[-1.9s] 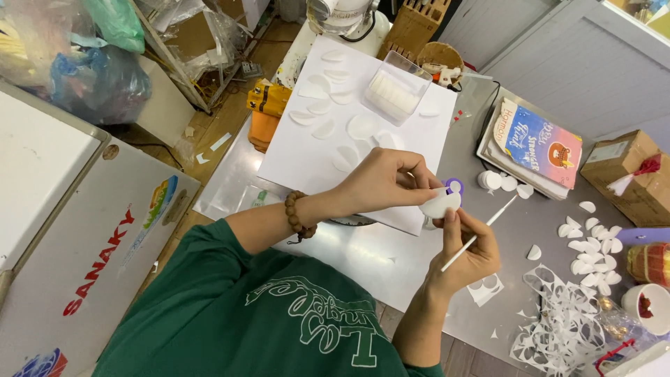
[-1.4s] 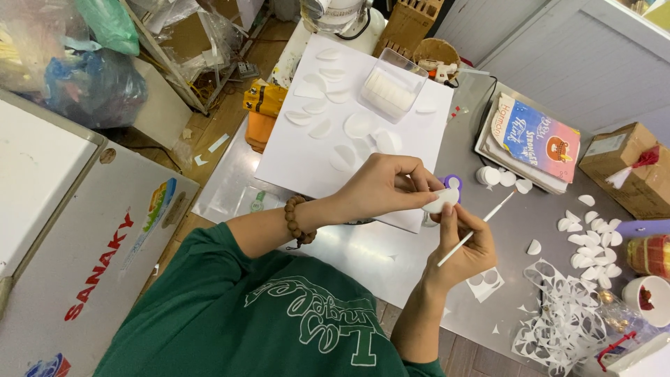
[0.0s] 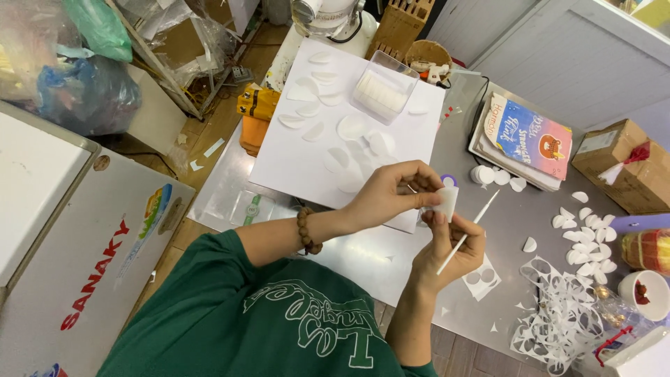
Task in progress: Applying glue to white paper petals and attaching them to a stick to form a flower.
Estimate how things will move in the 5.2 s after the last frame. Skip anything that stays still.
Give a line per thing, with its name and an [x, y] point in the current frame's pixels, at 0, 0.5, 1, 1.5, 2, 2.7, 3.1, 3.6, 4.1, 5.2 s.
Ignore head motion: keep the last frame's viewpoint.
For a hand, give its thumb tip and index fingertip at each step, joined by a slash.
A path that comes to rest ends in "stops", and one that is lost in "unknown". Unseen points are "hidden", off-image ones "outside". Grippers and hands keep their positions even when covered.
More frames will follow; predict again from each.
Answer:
thin white glue brush: [468, 232] [450, 221] [490, 247] [457, 278] [460, 282] [444, 299] [463, 285] [441, 254] [445, 261] [429, 224]
white paper petal bundle: [445, 202] [389, 191] [396, 222] [400, 235] [400, 236] [400, 233] [399, 237] [406, 260] [422, 256] [388, 193]
left hand: [437, 205]/[439, 194] [382, 181]/[388, 177] [387, 211]/[397, 209] [393, 223]/[405, 221] [393, 226]/[403, 222] [392, 222]/[402, 221] [393, 226]/[403, 224] [401, 248]/[409, 242] [356, 163]/[359, 155] [374, 193]/[365, 200]
right hand: [442, 213]/[451, 216] [445, 207]/[438, 213] [491, 240]/[484, 226] [454, 273]/[452, 253] [451, 280]/[447, 263] [433, 286]/[429, 271] [458, 272]/[456, 257] [427, 260]/[425, 245] [430, 255]/[429, 250] [401, 196]/[415, 214]

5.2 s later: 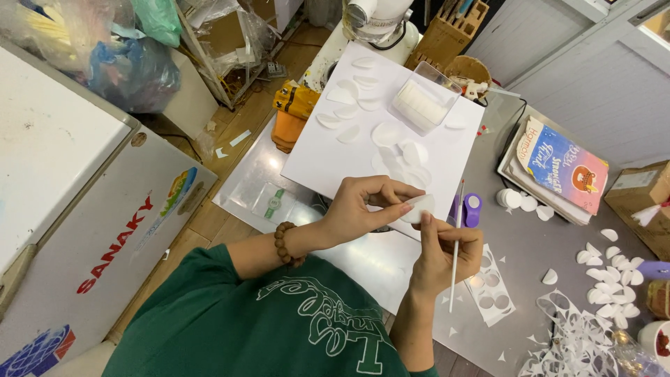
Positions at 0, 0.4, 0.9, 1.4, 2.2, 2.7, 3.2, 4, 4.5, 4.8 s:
thin white glue brush: [456, 246] [458, 248] [461, 258] [464, 252] [469, 248] [475, 251] [459, 246] [460, 263] [462, 281] [490, 294]
white paper petal bundle: [418, 209] [419, 209] [420, 224] [426, 224] [430, 240] [434, 241] [427, 250] [429, 257] [431, 267] [459, 277]
left hand: [404, 208]/[395, 213] [412, 220]/[414, 206] [418, 227]/[423, 217] [429, 231]/[425, 227] [429, 238]/[448, 227] [415, 263]/[455, 227] [406, 279]/[447, 247] [410, 286]/[444, 246] [412, 285]/[444, 255] [446, 298]/[479, 268]
right hand: [430, 213]/[443, 233] [431, 217]/[447, 236] [430, 232]/[450, 251] [424, 230]/[453, 243] [438, 242]/[463, 249] [447, 242]/[469, 251] [433, 247]/[456, 247] [445, 272]/[453, 260] [446, 282]/[453, 286] [463, 287]/[480, 287]

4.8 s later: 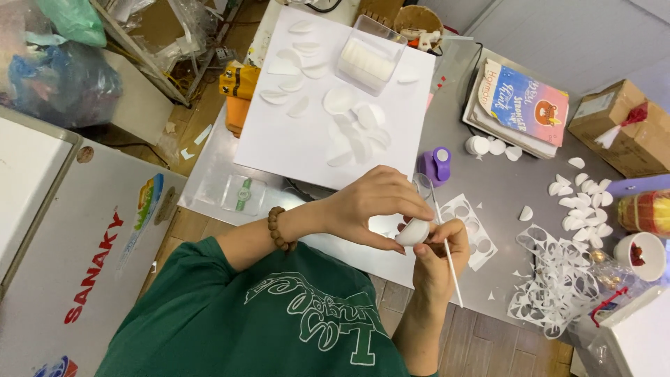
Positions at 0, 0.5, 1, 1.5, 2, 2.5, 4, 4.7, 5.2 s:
thin white glue brush: [446, 243] [516, 251] [559, 222] [523, 229] [361, 194] [390, 219] [406, 208] [442, 236] [451, 231]
white paper petal bundle: [412, 232] [491, 229] hidden hidden hidden hidden hidden hidden hidden
white paper petal bundle: hidden hidden hidden hidden hidden [361, 187] [359, 185] [409, 214] [421, 218]
left hand: [402, 255]/[426, 219] [494, 244]/[521, 219] [426, 268]/[440, 241] [349, 172]/[344, 161] [315, 166]/[312, 159] [336, 138]/[339, 123] [351, 181]/[353, 167] [399, 204]/[409, 198] [406, 231]/[411, 200]
right hand: [419, 241]/[438, 238] [486, 235]/[505, 235] [546, 216]/[568, 218] [523, 205]/[517, 206] [340, 173]/[350, 161] [369, 193]/[374, 188] [379, 184]/[372, 178] [424, 218]/[416, 210] [438, 220]/[432, 205]

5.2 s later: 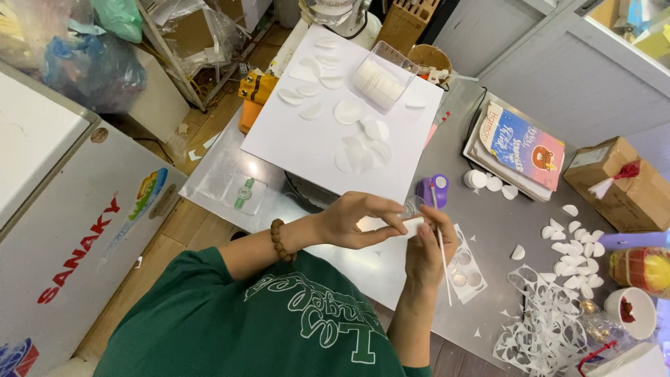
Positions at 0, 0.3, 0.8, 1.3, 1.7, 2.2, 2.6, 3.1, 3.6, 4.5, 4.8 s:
thin white glue brush: [441, 244] [448, 249] [442, 249] [442, 253] [452, 258] [448, 262] [438, 264] [463, 227] [477, 229] [470, 281] [464, 231]
white paper petal bundle: [411, 225] [407, 224] [415, 222] [420, 217] [413, 233] [411, 225] [409, 232] [382, 211] [371, 215] [396, 240] [369, 223]
left hand: [395, 234]/[403, 201] [400, 228]/[410, 191] [409, 225]/[408, 197] [408, 224]/[404, 196] [400, 243]/[421, 223] [396, 237]/[406, 206] [397, 242]/[410, 220] [370, 218]/[381, 201] [361, 218]/[371, 202] [385, 241]/[398, 230] [358, 227]/[370, 203]
right hand: [429, 231]/[425, 217] [421, 221]/[437, 212] [415, 225]/[428, 216] [421, 225]/[433, 216] [418, 235]/[432, 223] [432, 236]/[434, 226] [411, 241]/[416, 233] [449, 213]/[449, 218] [467, 217]/[461, 218] [463, 273]/[449, 256] [457, 218]/[452, 202]

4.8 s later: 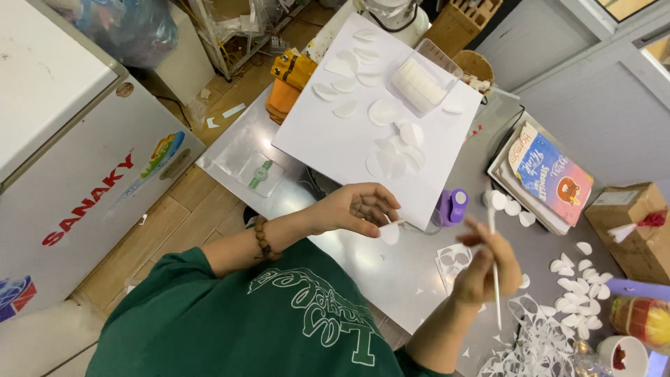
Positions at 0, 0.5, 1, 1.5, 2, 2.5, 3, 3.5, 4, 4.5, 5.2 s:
thin white glue brush: [494, 262] [370, 97] [386, 128] [402, 159] [440, 201] [500, 265] [476, 241] [513, 277] [499, 297] [489, 312] [475, 273]
white paper petal bundle: [390, 232] [314, 180] [320, 140] [351, 166] [388, 192] [441, 228] [415, 211] [427, 236] [439, 255] [436, 249] [461, 255]
folded white paper petal: hidden [336, 106] [337, 135] hidden hidden hidden hidden hidden hidden hidden hidden
left hand: [379, 236]/[395, 212] [304, 186]/[317, 159] [309, 153]/[319, 126] [338, 180]/[350, 155] [371, 195]/[385, 185] [433, 228]/[435, 210] [411, 204]/[419, 198] [423, 224]/[434, 219] [435, 241]/[448, 239] [432, 237]/[446, 234] [445, 254]/[452, 245]
right hand: [489, 248]/[485, 229] [338, 122]/[357, 103] [341, 142]/[374, 139] [355, 175]/[390, 172] [381, 207]/[417, 207] [419, 228]/[455, 243] [470, 225]/[462, 232] [513, 271]/[507, 260] [505, 308]/[499, 285] [494, 318]/[483, 298] [459, 266]/[460, 262]

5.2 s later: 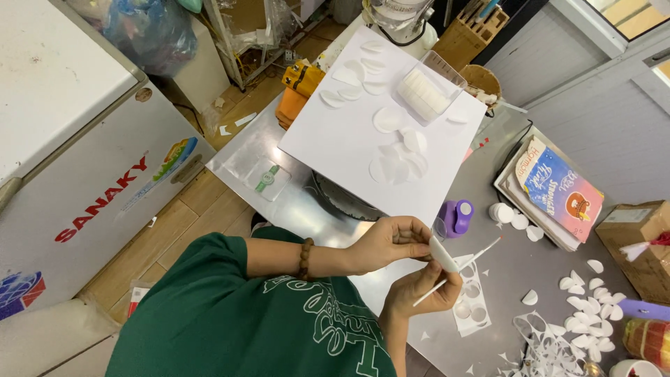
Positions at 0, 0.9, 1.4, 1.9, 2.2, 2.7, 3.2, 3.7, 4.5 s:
thin white glue brush: [456, 272] [493, 277] [491, 255] [491, 256] [485, 255] [500, 251] [477, 256] [476, 253] [462, 238]
white paper petal bundle: [442, 253] [469, 252] [454, 226] [457, 228] [448, 229] [447, 242] [443, 232] [447, 235] [434, 221]
folded white paper petal: [416, 141] [444, 160] [454, 215] hidden hidden hidden hidden hidden hidden
left hand: [426, 251]/[433, 243] [432, 163]/[435, 146] [441, 218]/[454, 209] [441, 229]/[452, 219] [446, 230]/[454, 214] [442, 252]/[450, 236] [450, 227]/[449, 211] [444, 230]/[457, 221] [427, 214]/[441, 208]
right hand: [440, 264]/[442, 261] [473, 258]/[477, 263] [461, 233]/[468, 237] [460, 233]/[468, 237] [453, 236]/[461, 238] [437, 253]/[471, 243] [423, 251]/[443, 252] [425, 238]/[467, 230] [454, 225]/[449, 230]

